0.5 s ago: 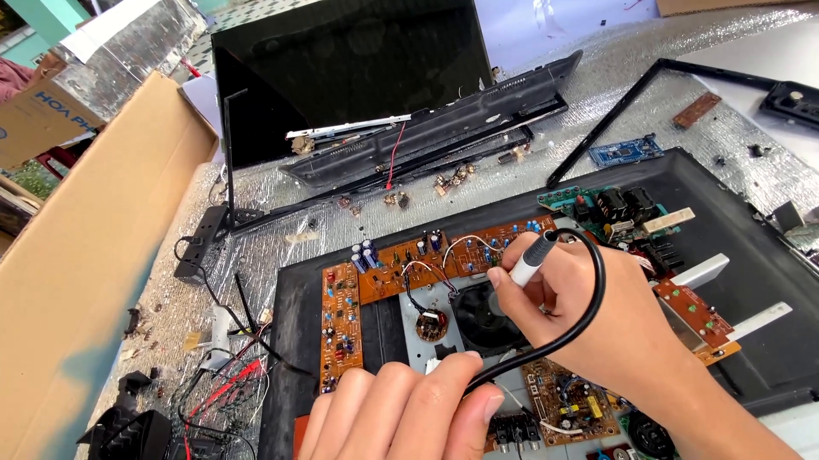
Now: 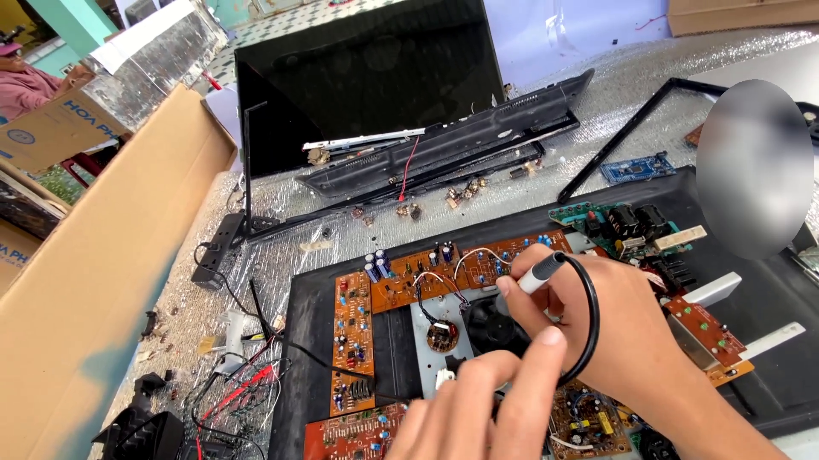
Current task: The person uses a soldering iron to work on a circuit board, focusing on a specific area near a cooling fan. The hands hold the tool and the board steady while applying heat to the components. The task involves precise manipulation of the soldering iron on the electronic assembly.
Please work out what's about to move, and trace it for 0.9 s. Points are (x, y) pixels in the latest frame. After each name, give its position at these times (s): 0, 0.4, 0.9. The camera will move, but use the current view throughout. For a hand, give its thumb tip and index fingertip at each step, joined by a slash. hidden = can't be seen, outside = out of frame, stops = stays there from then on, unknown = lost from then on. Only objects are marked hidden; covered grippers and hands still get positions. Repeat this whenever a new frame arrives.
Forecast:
left hand: (585, 408)/(549, 321) (555, 394)/(521, 321) (608, 405)/(583, 326)
right hand: (502, 289)/(519, 294) (513, 282)/(526, 290) (517, 301)/(532, 308)

